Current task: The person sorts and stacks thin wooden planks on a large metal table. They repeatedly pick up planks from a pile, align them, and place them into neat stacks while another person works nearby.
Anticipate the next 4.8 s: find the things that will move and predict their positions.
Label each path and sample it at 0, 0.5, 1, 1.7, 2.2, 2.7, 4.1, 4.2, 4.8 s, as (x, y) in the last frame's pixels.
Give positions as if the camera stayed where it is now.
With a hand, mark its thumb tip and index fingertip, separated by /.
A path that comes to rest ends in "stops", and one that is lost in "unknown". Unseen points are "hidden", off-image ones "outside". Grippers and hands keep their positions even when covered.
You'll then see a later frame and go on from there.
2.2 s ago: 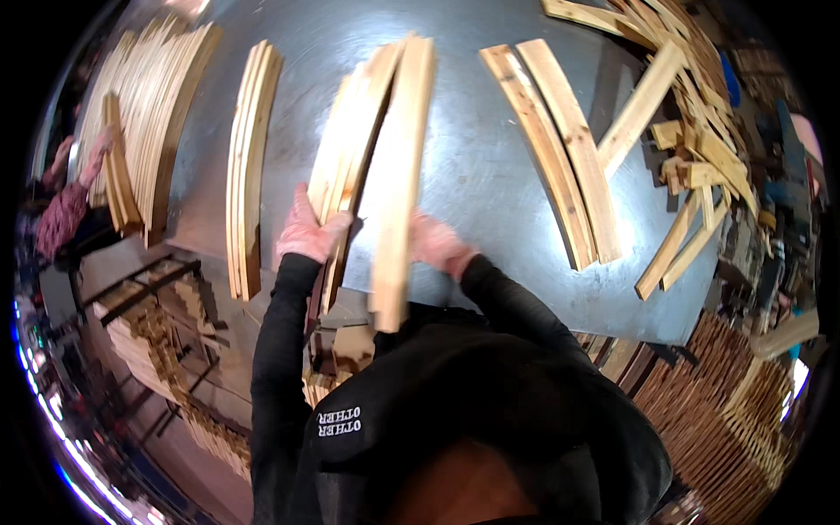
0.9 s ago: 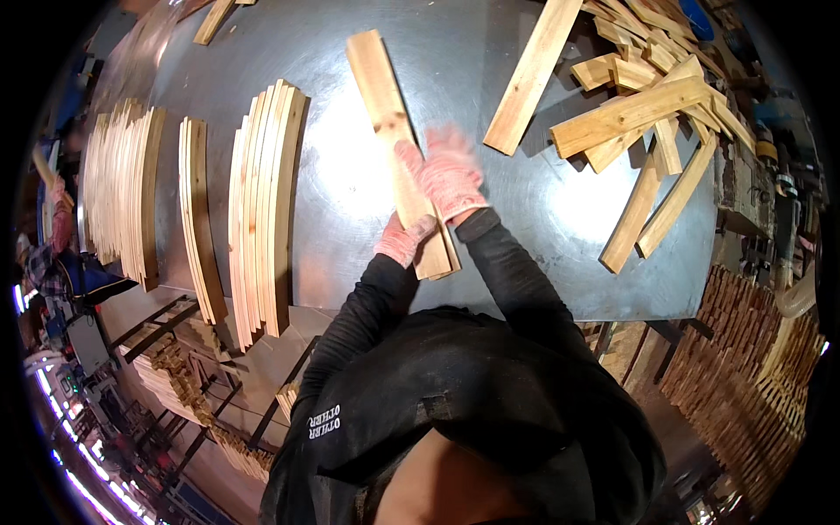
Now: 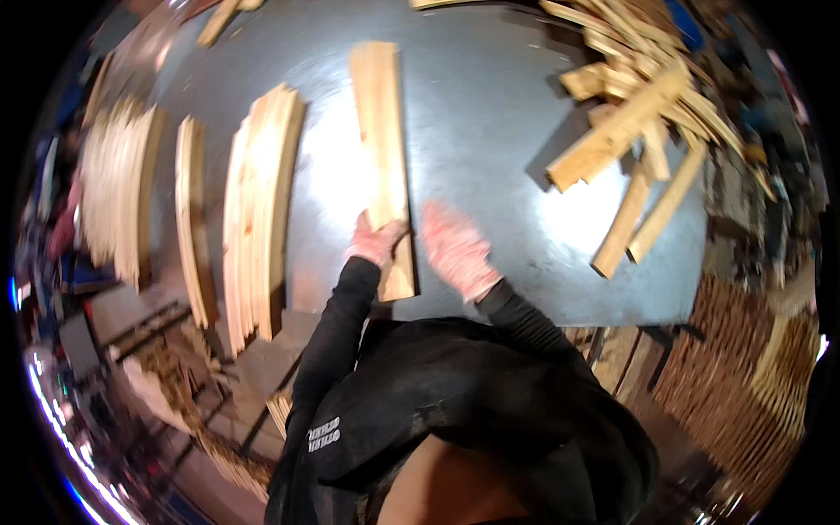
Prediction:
wide stack of wooden planks: (260, 210) (260, 210) (260, 210) (260, 210) (286, 200) (219, 113) (197, 208) (179, 217) (153, 202)
narrow bundle of wooden planks: (192, 217) (192, 217) (192, 217) (192, 217) (192, 217) (192, 217) (140, 229) (128, 242) (130, 207)
pair of wooden planks: (383, 168) (294, 186) (298, 202) (298, 202) hidden hidden hidden hidden hidden
pair of knotty wooden planks: (621, 125) (588, 135) (426, 174) (321, 183) (308, 201) (239, 114) (210, 196) (190, 205) hidden
left hand: (399, 222)/(380, 213) (305, 265)/(271, 251) (397, 244)/(393, 227) (357, 296)/(319, 281) (259, 186)/(236, 172) (180, 115)/(169, 72) (160, 276)/(152, 277) (145, 282)/(136, 282) (138, 254)/(125, 256)
right hand: (433, 214)/(450, 179) (557, 167)/(578, 145) (434, 190)/(420, 195) (314, 244)/(355, 202) (304, 169)/(343, 134) (327, 0)/(298, 4) (214, 215)/(238, 170) (195, 222)/(218, 178) (215, 185)/(221, 146)

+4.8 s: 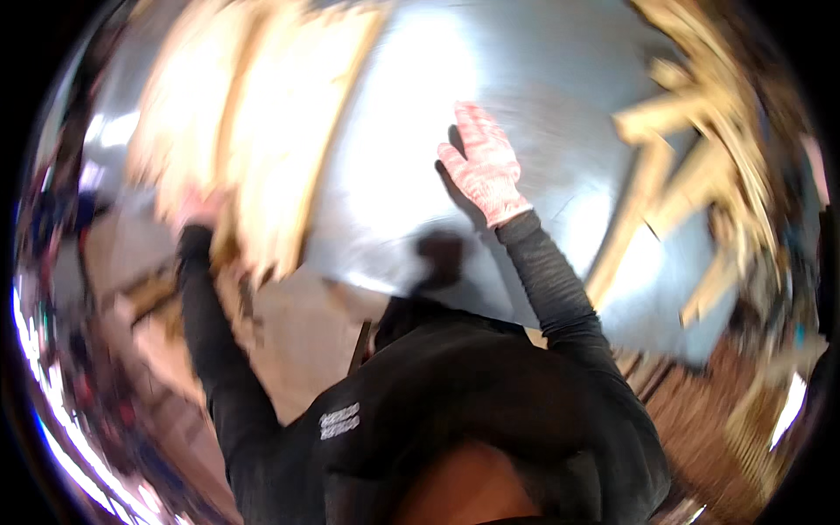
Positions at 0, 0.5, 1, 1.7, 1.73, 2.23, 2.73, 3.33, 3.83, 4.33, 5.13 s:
pale wooden plank: hidden (636, 231) (633, 29) (562, 201) (561, 199) (568, 193) stops
pale wooden plank: hidden (694, 107) (694, 107) (581, 168) (579, 166) (555, 140) (533, 150) stops
rough-edged wooden plank: hidden hidden (681, 166) (681, 166) (681, 166) (589, 219) (587, 206) (546, 147) (464, 271) (446, 435) hidden
bunch of wooden planks: hidden (704, 200) (651, 148) (666, 226) (666, 226) (666, 226) (666, 226) (649, 184) (650, 226) stops
left hand: (223, 190)/(193, 186) (611, 281)/(604, 271) (612, 86)/(583, 46) (563, 240)/(551, 230) (560, 237)/(546, 227) (567, 223)/(552, 215) (553, 214)/(539, 189) (552, 167)/(541, 166) (482, 288)/(469, 275) (455, 415)/(458, 416) (447, 386)/(433, 388)
right hand: (445, 146)/(467, 101) (633, 261)/(626, 228) (649, 124)/(680, 139) (688, 229)/(718, 206) (686, 228)/(711, 204) (603, 253)/(599, 240) (679, 218)/(684, 197) (639, 245)/(667, 216) (604, 288)/(604, 255) outside (539, 497)/(519, 489)

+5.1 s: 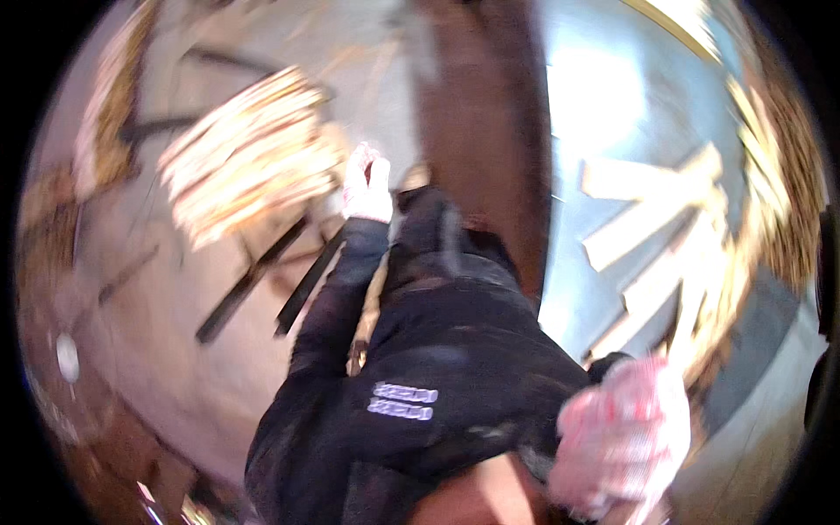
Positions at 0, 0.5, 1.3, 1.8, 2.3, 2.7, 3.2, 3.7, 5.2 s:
pale wooden plank: (652, 210) (667, 195) (677, 145) (671, 99) hidden hidden hidden hidden hidden
pale wooden plank: (643, 182) (636, 147) (641, 142) hidden hidden hidden hidden hidden hidden
bunch of wooden planks: (663, 282) (667, 277) (708, 221) (706, 142) (686, 127) hidden hidden hidden hidden
bundle of wooden planks: hidden hidden (661, 143) (657, 101) (670, 116) (670, 119) (664, 113) (646, 129) (649, 149)
thin wooden plank: (701, 244) (701, 244) (701, 244) (701, 244) (667, 161) (667, 141) (663, 141) hidden hidden
pair of wooden planks: hidden hidden (726, 265) (726, 265) (726, 265) (726, 265) (734, 267) (719, 192) (705, 172)
left hand: (373, 169)/(353, 155) (624, 236)/(646, 187) (658, 161)/(647, 158) (656, 112)/(645, 116) (651, 141)/(650, 87) (640, 143)/(661, 92) (638, 137)/(658, 88) (651, 127)/(646, 94) (582, 133)/(575, 78)
right hand: (591, 408)/(599, 346) (621, 309)/(648, 326) (682, 226)/(677, 228) (706, 139)/(695, 135) (673, 169)/(680, 182) (712, 269)/(721, 294) (665, 226)/(684, 258) (622, 168)/(625, 176) (736, 144)/(736, 149)

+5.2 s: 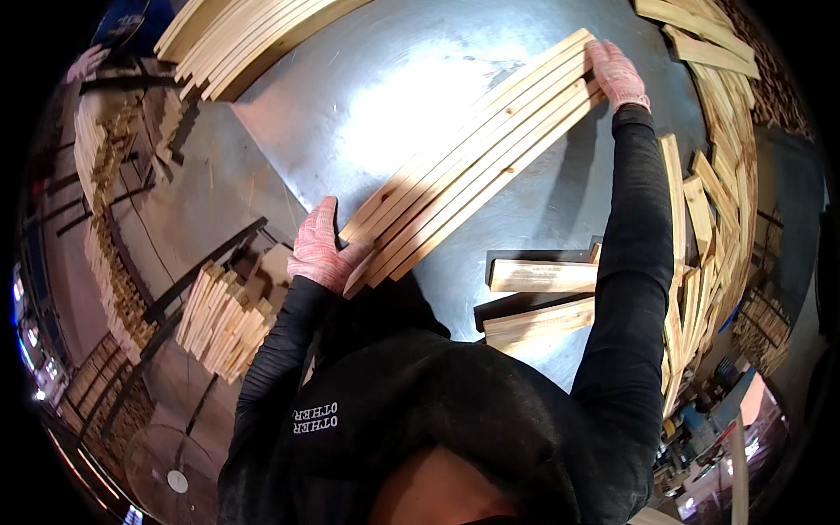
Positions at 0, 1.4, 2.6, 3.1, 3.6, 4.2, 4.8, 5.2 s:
bundle of wooden planks: (472, 160) (476, 201) (473, 118) (444, 112) stops
broad wooden plank: hidden (553, 168) (635, 154) (635, 154) (637, 179) (561, 189) (553, 197) (513, 167)
bunch of wooden planks: hidden (576, 265) (576, 265) (587, 270) (596, 283) (551, 198) (527, 181) (501, 157)
pair of wooden planks: hidden hidden hidden (680, 315) (680, 315) (680, 315) (671, 283) (623, 259)
left hand: (361, 240)/(327, 195) (347, 98)/(357, 57) (409, 201)/(398, 133) (454, 198)/(468, 135) (578, 189)/(588, 206) (493, 253)/(482, 216) (461, 250)/(477, 228) (430, 233)/(435, 202)
right hand: (594, 44)/(609, 42) (604, 340)/(612, 318) (508, 209)/(543, 189) (593, 300)/(613, 278) (639, 299)/(620, 265) (585, 194)/(576, 184) (643, 279)/(677, 258) (622, 304)/(625, 280)

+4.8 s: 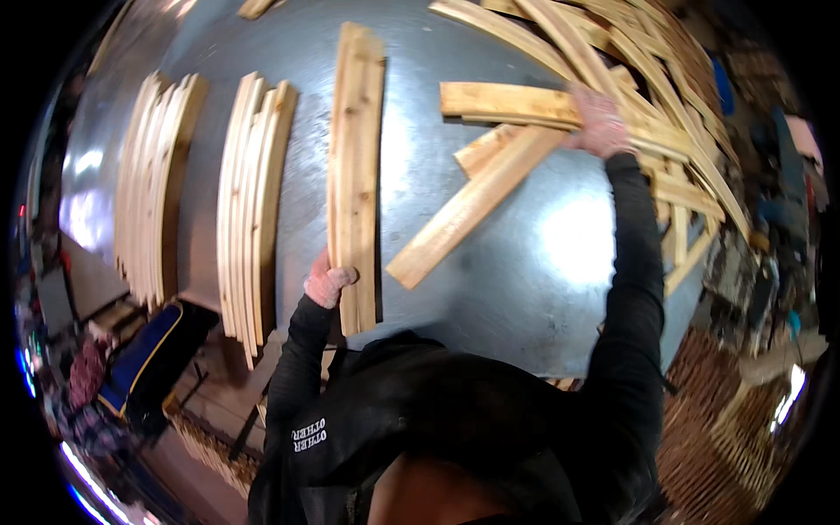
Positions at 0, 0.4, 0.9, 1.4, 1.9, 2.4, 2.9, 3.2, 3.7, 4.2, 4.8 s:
broad wooden plank: (352, 177) (304, 193) (304, 188) hidden hidden hidden hidden hidden hidden hidden hidden
bunch of wooden planks: (358, 177) (318, 186) (319, 186) (318, 180) (311, 193) (277, 236) (254, 193) (234, 181) (219, 209) (237, 165) hidden
pair of wooden planks: (564, 112) (459, 151) (336, 197) (329, 201) (328, 193) hidden hidden hidden hidden hidden hidden
pale wooden plank: (479, 203) (479, 203) (479, 203) (476, 226) (346, 220) (264, 264) hidden hidden hidden hidden hidden
knotty yellow wooden plank: hidden hidden hidden hidden hidden (545, 51) (545, 51) (545, 51) (576, 51) (461, 187) (322, 158)
reddish wooden plank: hidden hidden hidden hidden hidden hidden hidden hidden (667, 245) (665, 214) (476, 238)
left hand: (348, 272)/(354, 245) (320, 279)/(311, 255) (334, 268)/(291, 246) (344, 275)/(284, 243) (339, 292)/(276, 258) (268, 285)/(298, 256) (323, 252)/(266, 238) (279, 263)/(239, 242) (268, 238)/(241, 214) (498, 229)/(495, 223) (486, 248)/(480, 238)
right hand: (558, 137)/(565, 85) (531, 183)/(524, 158) (334, 158)/(372, 155) (443, 165)/(504, 142) (354, 197)/(365, 194) (319, 255)/(320, 231) (317, 272)/(322, 235) (387, 254)/(378, 226) (610, 124)/(627, 105) (654, 257)/(678, 246) (660, 118)/(686, 96)

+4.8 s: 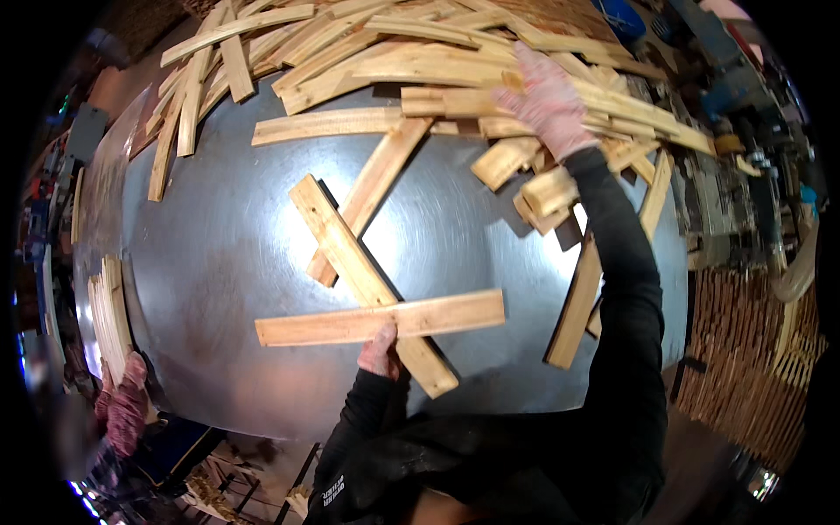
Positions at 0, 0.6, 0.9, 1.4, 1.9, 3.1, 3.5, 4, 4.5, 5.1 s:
reddish wooden plank: (381, 320) (349, 324) (261, 313) (246, 336) (262, 342) (235, 334) (220, 320) (236, 342) (221, 314) (198, 342)
loose bunch of wooden planks: (505, 94) (452, 181) (380, 339) (348, 388) (372, 338) (273, 341) (259, 319) (242, 337) (232, 305) (209, 336)
long wooden plank: hidden hidden hidden hidden hidden hidden hidden hidden (428, 187) (389, 128)
left hand: (390, 327)/(392, 316) (353, 329)/(352, 321) (282, 326)/(283, 322) (237, 341)/(251, 328) (241, 332)/(247, 321) (251, 344)/(242, 332) (227, 343)/(203, 331) (230, 373)/(238, 349) (259, 358)/(215, 355) (230, 400)/(190, 389)
right hand: (496, 101)/(518, 52) (458, 155)/(465, 149) (363, 306)/(392, 268) (295, 400)/(286, 374) (433, 405)/(434, 370) (257, 360)/(267, 307) (244, 347)/(263, 317) (269, 363)/(274, 347) (272, 390)/(268, 368) (458, 140)/(446, 88)

